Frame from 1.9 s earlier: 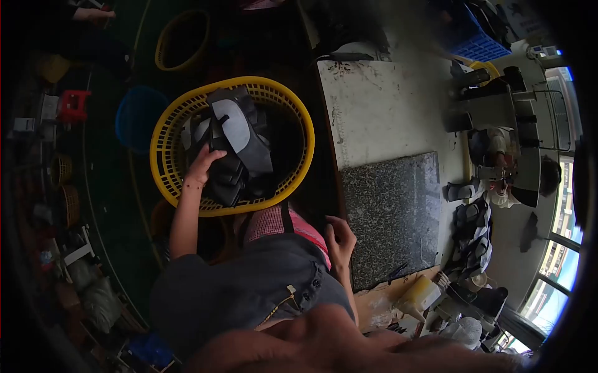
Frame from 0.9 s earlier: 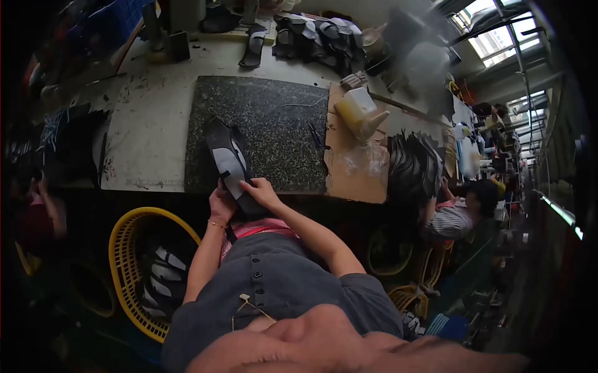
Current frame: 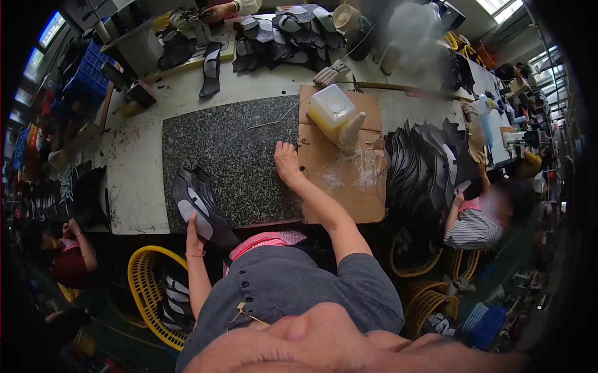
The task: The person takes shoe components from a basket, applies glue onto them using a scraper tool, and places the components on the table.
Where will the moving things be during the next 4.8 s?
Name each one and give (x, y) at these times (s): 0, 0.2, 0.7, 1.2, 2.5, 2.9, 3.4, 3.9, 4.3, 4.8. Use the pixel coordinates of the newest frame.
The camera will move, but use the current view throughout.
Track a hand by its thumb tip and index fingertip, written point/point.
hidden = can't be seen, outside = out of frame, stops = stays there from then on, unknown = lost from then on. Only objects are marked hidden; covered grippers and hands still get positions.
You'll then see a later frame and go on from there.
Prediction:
stack of black and grey shoe components: (199, 205) (201, 207) (197, 207) (168, 223) (218, 176) (218, 172) (218, 163) (219, 174) (215, 174) (205, 155)
brown cardboard sheet: (342, 159) (342, 159) (343, 163) (277, 165) (284, 160) (284, 160) (284, 160) (277, 154) (272, 156) (272, 156)
translucent glue container: (332, 111) (332, 111) (332, 111) (306, 118) (302, 115) (302, 115) (302, 115) (300, 113) (293, 114) (298, 106)
white cone-shaped cap: (350, 131) (350, 131) (350, 131) (300, 141) (290, 139) stops
small black thread snips: (293, 148) (299, 166) (385, 224) hidden (352, 114) (343, 108) (343, 108) hidden hidden hidden
black scissors: hidden hidden hidden (359, 98) (359, 98) (356, 98) (350, 101) (349, 106) stops
left hand: (192, 214)/(200, 212) (192, 213)/(201, 211) (178, 213)/(189, 206) (154, 239)/(163, 230) (198, 179)/(208, 175) (197, 181)/(205, 177) (205, 168)/(203, 162) (206, 174)/(196, 173) (195, 166)/(188, 165) (284, 108)/(292, 99)
right hand: (280, 153)/(279, 148) (302, 167)/(299, 168) (378, 214)/(377, 221) (257, 220)/(258, 223) (349, 119)/(352, 111) (356, 104)/(365, 99) (352, 108)/(355, 98) (315, 158)/(312, 154) (298, 148)/(300, 149) (288, 124)/(291, 121)

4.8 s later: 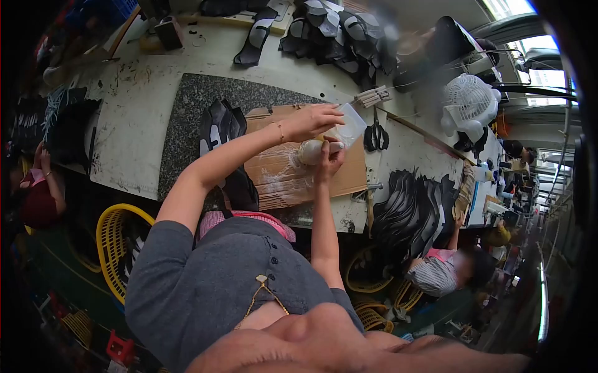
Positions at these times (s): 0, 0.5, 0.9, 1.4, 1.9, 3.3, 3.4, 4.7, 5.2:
stack of black and grey shoe components: (224, 135) (224, 135) (224, 135) (227, 156) (239, 155) (249, 160) (248, 158) (249, 147) (249, 147)
black and grey shoe component: hidden hidden hidden hidden (223, 161) (239, 164) (237, 162) (228, 139) (231, 149)
translucent glue container: (344, 129) (333, 132) stops
white cone-shaped cap: (316, 151) (338, 165) (366, 128) (358, 126) stops
yellow glue scraper: hidden (321, 153) (321, 153) (321, 153) (321, 153) (326, 155) (325, 153) (256, 110) (265, 127)
left hand: (333, 128)/(343, 122) (356, 135)/(362, 135) (298, 93)/(300, 78) (211, 149)/(215, 148) (240, 156)/(218, 142) (236, 142)/(237, 141) (232, 146)/(236, 142) (234, 150)/(234, 147) (229, 148)/(233, 145)
right hand: (327, 142)/(330, 140) (360, 161)/(353, 168) (377, 116)/(372, 123) (282, 170)/(289, 162) (242, 184)/(258, 165) (320, 155)/(336, 156) (322, 159)/(327, 157) (258, 111)/(262, 110) (268, 129)/(268, 126)

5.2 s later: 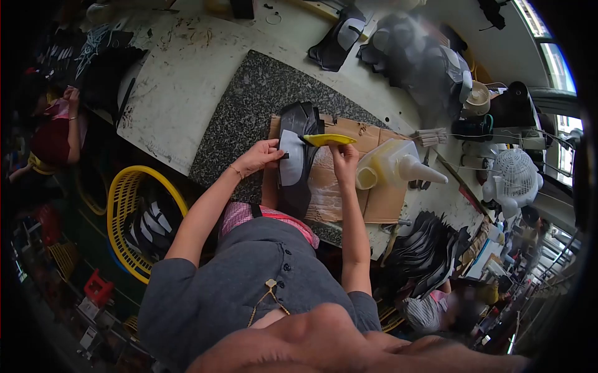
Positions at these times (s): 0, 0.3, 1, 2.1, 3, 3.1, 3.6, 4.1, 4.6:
black and grey shoe component: (292, 160) (292, 160) (292, 159) (292, 157) (198, 31) (201, 34) stops
yellow glue scraper: (328, 140) (335, 187) (315, 183) (328, 119) (323, 141) (330, 143) (370, 188) (322, 133) (325, 114)
left hand: (285, 151)/(288, 147) (284, 150)/(287, 142) (282, 147)/(289, 143) (279, 171)/(281, 175) (178, 39)/(182, 34) (187, 39)/(190, 36) (268, 130)/(264, 115) (294, 149)/(289, 134) (287, 150)/(286, 140)
right hand: (331, 144)/(331, 140) (335, 188)/(336, 186) (322, 185)/(321, 184) (324, 121)/(328, 121) (325, 144)/(327, 144) (331, 147)/(332, 146) (370, 191)/(375, 192) (327, 135)/(328, 136) (330, 120)/(331, 120)

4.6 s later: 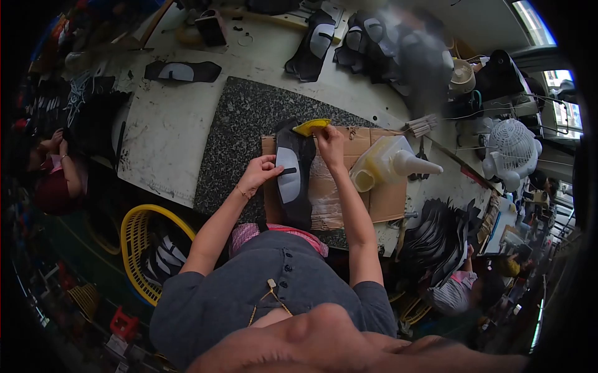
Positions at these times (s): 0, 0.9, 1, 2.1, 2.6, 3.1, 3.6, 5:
black and grey shoe component: (290, 174) (289, 175) (290, 174) (289, 174) (286, 175) (202, 133) (174, 75) (175, 74)
yellow glue scraper: (311, 127) (332, 210) (326, 211) (291, 167) (324, 126) (306, 154) (353, 172) (320, 171)
left hand: (281, 169)/(279, 158) (278, 165)/(278, 153) (278, 165)/(279, 152) (263, 150)/(276, 155) (271, 166)/(274, 166) (186, 133)/(193, 126) (162, 82)/(163, 82) (281, 184)/(278, 166)
right hand: (317, 132)/(318, 131) (335, 211)/(334, 208) (332, 213)/(330, 211) (296, 170)/(298, 169) (324, 130)/(327, 131) (310, 154)/(313, 153) (353, 174)/(356, 172) (322, 171)/(322, 167)

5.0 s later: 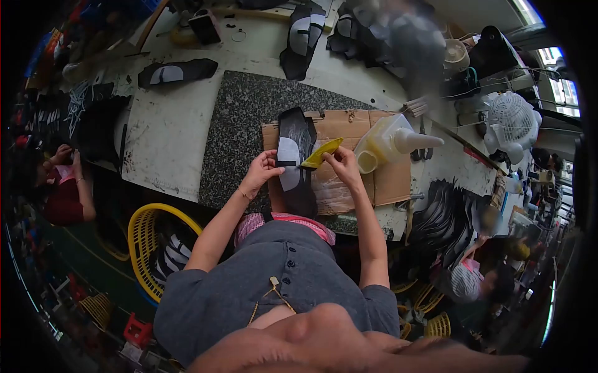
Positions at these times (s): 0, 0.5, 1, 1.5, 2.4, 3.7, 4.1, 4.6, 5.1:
black and grey shoe component: (291, 163) (290, 161) (287, 162) (289, 164) (252, 156) (173, 75) stops
black and grey shoe component: hidden hidden hidden hidden (291, 161) (291, 161) (293, 166) (295, 167) (299, 171)
yellow glue scraper: (321, 154) (321, 196) (313, 156) (299, 162) (308, 147) (360, 169) (311, 120) (321, 162) (331, 197)
left hand: (283, 170)/(279, 153) (278, 152)/(279, 148) (276, 151)/(277, 148) (269, 145)/(277, 149) (233, 152)/(235, 150) (275, 160)/(269, 147) (289, 169)/(285, 153) (282, 167)/(284, 158) (282, 167)/(283, 156)
right hand: (324, 154)/(323, 150) (328, 202)/(326, 194) (317, 162)/(317, 159) (306, 166)/(306, 163) (313, 149)/(314, 147) (361, 170)/(359, 171) (315, 124)/(315, 121) (324, 163)/(325, 160) (335, 202)/(333, 198)

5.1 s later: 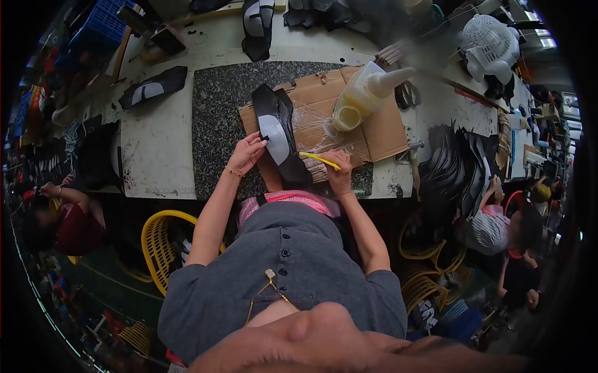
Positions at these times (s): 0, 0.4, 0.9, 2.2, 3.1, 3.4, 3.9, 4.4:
stack of black and grey shoe components: (284, 133) (284, 133) (284, 133) (284, 133) (279, 139) (280, 141) (286, 149) (286, 147)
black and grey shoe component: (276, 138) (273, 139) (268, 135) (151, 96) stops
yellow glue scraper: (320, 159) (296, 141) (279, 94) (376, 133) (301, 119) (306, 139) (326, 178) (308, 158)
left hand: (264, 142)/(264, 132) (258, 138)/(264, 132) (259, 130)/(260, 131) (138, 112)/(141, 111) (277, 151)/(269, 135) (276, 152)/(268, 133) (277, 151)/(269, 132) (273, 145)/(271, 135)
right hand: (325, 164)/(322, 160) (302, 145)/(301, 142) (286, 94)/(288, 94) (376, 138)/(379, 137) (304, 121)/(306, 119) (309, 144)/(310, 140) (334, 181)/(330, 176) (313, 161)/(312, 156)

